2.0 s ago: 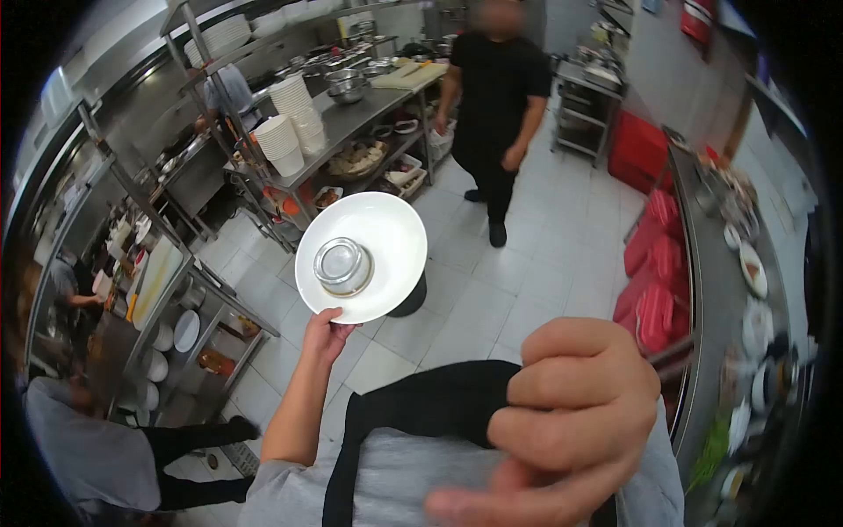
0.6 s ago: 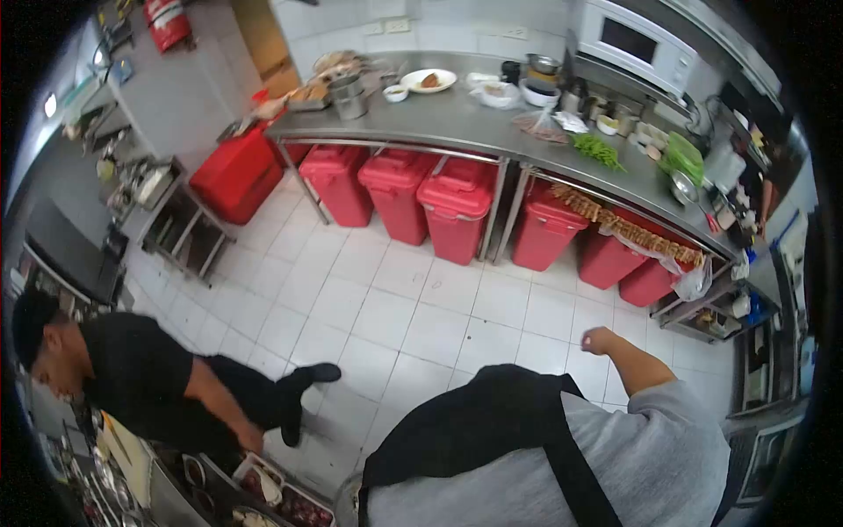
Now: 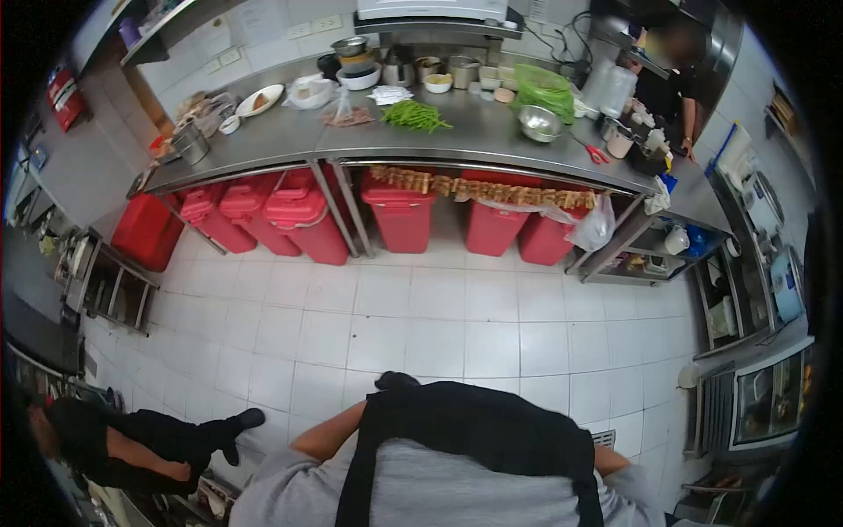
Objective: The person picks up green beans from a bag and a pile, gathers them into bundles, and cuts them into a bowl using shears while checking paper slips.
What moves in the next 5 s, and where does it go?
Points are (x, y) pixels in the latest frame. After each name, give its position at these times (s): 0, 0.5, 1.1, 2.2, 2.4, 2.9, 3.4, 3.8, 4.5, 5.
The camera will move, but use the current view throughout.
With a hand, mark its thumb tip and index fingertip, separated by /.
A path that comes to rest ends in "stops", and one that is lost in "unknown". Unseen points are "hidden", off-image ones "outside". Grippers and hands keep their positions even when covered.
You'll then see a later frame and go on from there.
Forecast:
bundle of green beans: hidden hidden hidden hidden hidden (552, 77) (550, 76) (575, 56) (574, 97) (534, 89)
left hand: (394, 385)/(392, 389) (512, 294)/(504, 304) (500, 239)/(484, 231) (514, 132)/(509, 113) (530, 127)/(537, 120) (542, 104)/(541, 90) (544, 78)/(538, 75) (548, 82)/(539, 68) (587, 98)/(585, 100) (540, 80)/(535, 80)
right hand: (555, 437)/(559, 434) (583, 352)/(585, 353) (606, 182)/(607, 180) (542, 96)/(539, 93) (548, 91)/(544, 89) (556, 80)/(555, 75) (556, 82)/(552, 76) (572, 51)/(570, 51) (588, 109)/(583, 112) (550, 94)/(540, 94)

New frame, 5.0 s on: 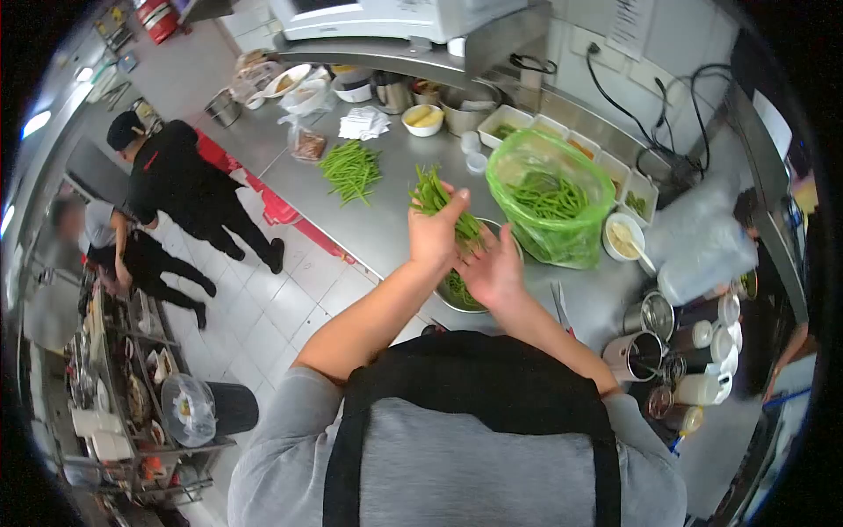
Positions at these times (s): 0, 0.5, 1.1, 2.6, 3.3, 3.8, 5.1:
bundle of green beans: (445, 212) (463, 264) (460, 308) (443, 290) (411, 254) (435, 250) (378, 241)
left hand: (465, 196)/(452, 192) (478, 271)/(489, 263) (474, 301)/(485, 291) (433, 261)/(464, 268) (438, 251)/(417, 222) (459, 253)/(429, 223) (387, 223)/(377, 220)
right hand: (502, 224)/(472, 219) (515, 214)/(478, 206) (457, 255)/(442, 251) (476, 239)/(477, 228) (451, 260)/(423, 264) (459, 254)/(439, 247) (450, 270)/(451, 267)

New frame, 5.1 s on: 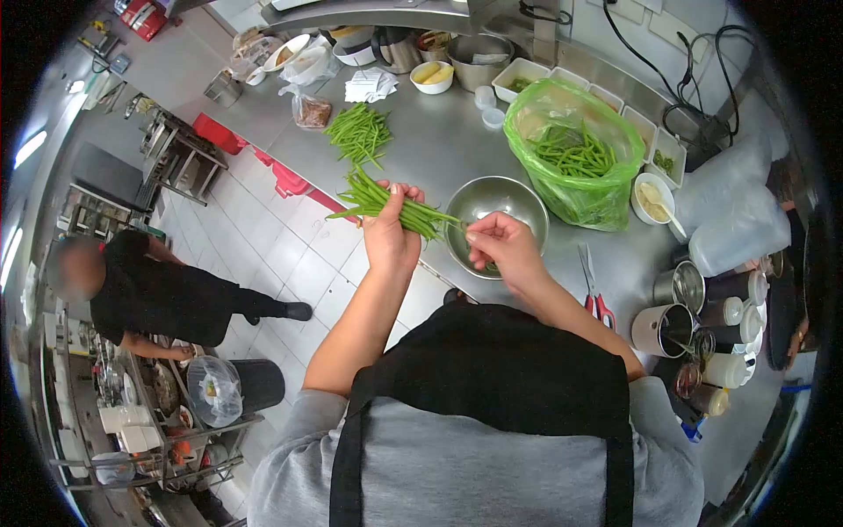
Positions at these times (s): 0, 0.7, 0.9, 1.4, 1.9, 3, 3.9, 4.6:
bundle of green beans: (389, 207) (385, 214) (403, 218) (404, 222) (404, 223) (493, 197) (484, 186) (486, 206)
single green bean: (435, 215) (455, 216) (501, 155) hidden hidden hidden hidden hidden
left hand: (397, 186)/(386, 184) (397, 196)/(387, 191) (406, 195)/(405, 196) (409, 201)/(409, 195) (413, 212)/(407, 190) (508, 204)/(483, 174) (521, 194)/(489, 160) (517, 220)/(496, 179)
right hand: (469, 235)/(470, 232) (495, 224)/(495, 226) (523, 193)/(522, 199) (449, 259)/(450, 246) (443, 248)/(442, 241) (499, 191)/(472, 182) (506, 204)/(484, 194) (513, 209)/(493, 197)

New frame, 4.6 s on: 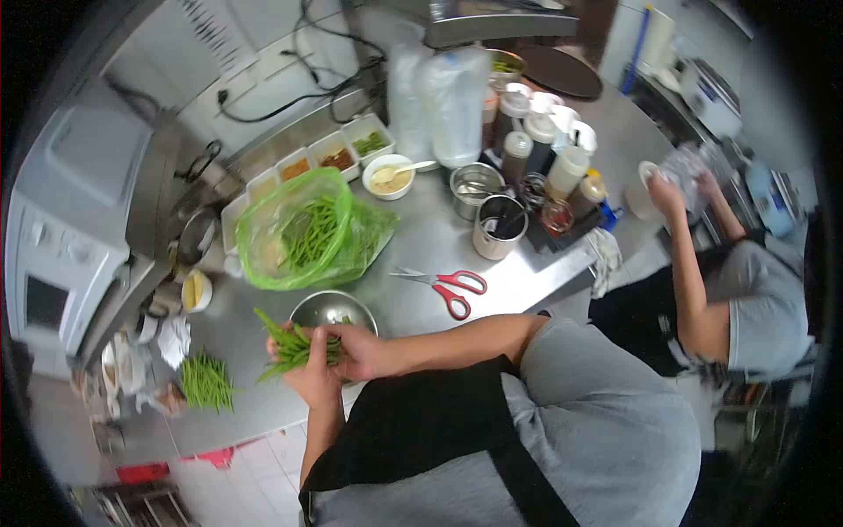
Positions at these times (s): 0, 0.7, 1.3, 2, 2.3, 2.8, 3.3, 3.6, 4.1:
bundle of green beans: (302, 348) (246, 363) (273, 336) (312, 355) (319, 367) (309, 373) (317, 397) (314, 390) (285, 379)
red-handled kitchen shears: (441, 283) (441, 283) (441, 283) (441, 283) (441, 283) (441, 283) (441, 283) (426, 288) (447, 310)
left hand: (322, 333)/(284, 328) (267, 356)/(239, 340) (283, 330)/(262, 315) (333, 334)/(313, 334) (338, 391)/(300, 356) (326, 382)/(321, 351) (332, 388)/(340, 369) (324, 395)/(327, 366) (287, 367)/(291, 366)
right hand: (318, 324)/(300, 334) (267, 349)/(251, 351) (309, 327)/(285, 325) (321, 310)/(283, 344) (301, 317)/(302, 327) (289, 357)/(298, 341) (292, 359)/(280, 350) (443, 299)/(443, 285) (466, 338)/(463, 329)

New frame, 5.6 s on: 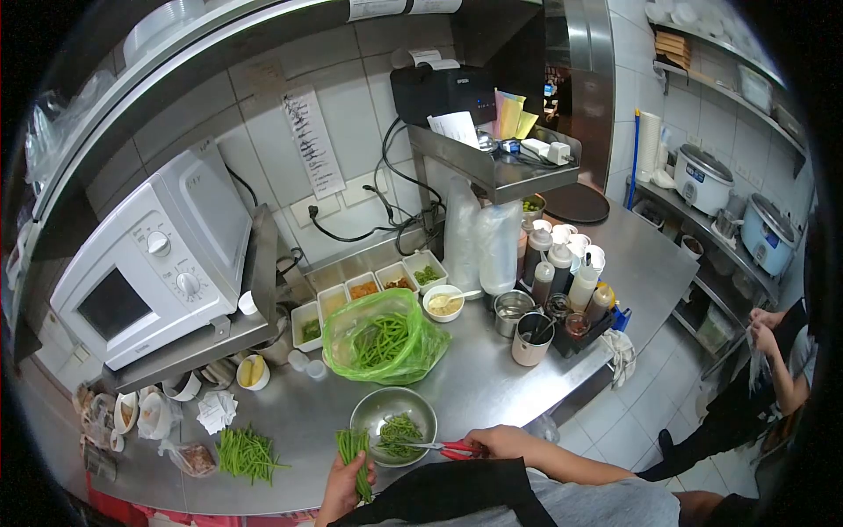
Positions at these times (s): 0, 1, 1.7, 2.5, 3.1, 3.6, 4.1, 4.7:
bundle of green beans: (354, 460) (303, 454) (300, 443) (303, 453) stops
red-handled kitchen shears: (444, 447) (471, 433) (477, 383) stops
white printed paper slip: hidden hidden hidden (409, 58) (370, 254) (636, 283) (310, 7) (309, 28)
white printed paper slip: hidden hidden hidden hidden hidden (284, 325) (206, 469) (230, 461)
white printed paper slip: (429, 59) (429, 59) (429, 59) (410, 58) (327, 232) (265, 346) (233, 460) (252, 466)
left hand: (363, 453)/(360, 449) (312, 449)/(305, 445) (314, 448)/(285, 431) (311, 418)/(289, 386) (307, 218)/(327, 214) (260, 347)/(252, 319) (216, 462)/(208, 440) (231, 469)/(229, 450)
right hand: (473, 462)/(469, 444) (486, 448)/(483, 436) (470, 272)/(458, 259) (421, 54)/(407, 39) (431, 264)/(409, 271) (647, 279)/(643, 274) (331, 9)/(333, 1) (329, 9)/outside

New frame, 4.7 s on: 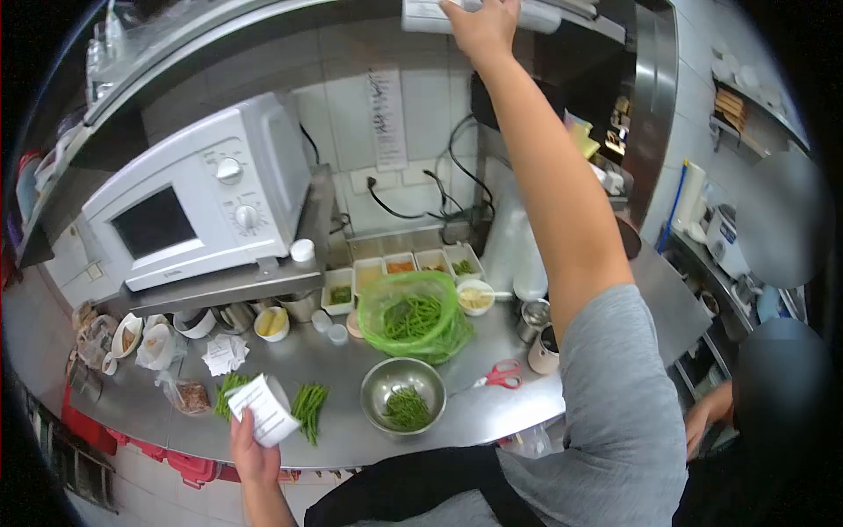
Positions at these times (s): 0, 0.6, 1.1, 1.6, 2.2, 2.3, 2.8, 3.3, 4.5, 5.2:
white printed paper slip: (278, 391) (545, 365) (648, 418) (683, 435) hidden hidden hidden hidden hidden hidden
white printed paper slip: (263, 411) (511, 392) (347, 375) (382, 401) (436, 519) outside outside (545, 520) hidden hidden
left hand: (242, 410)/(244, 391) (503, 382)/(513, 365) (338, 369)/(346, 356) (373, 378)/(397, 366) (422, 511)/(443, 498) outside outside (555, 502)/(567, 494) unknown
right hand: (453, 2)/outside (562, 344)/(533, 318) unknown

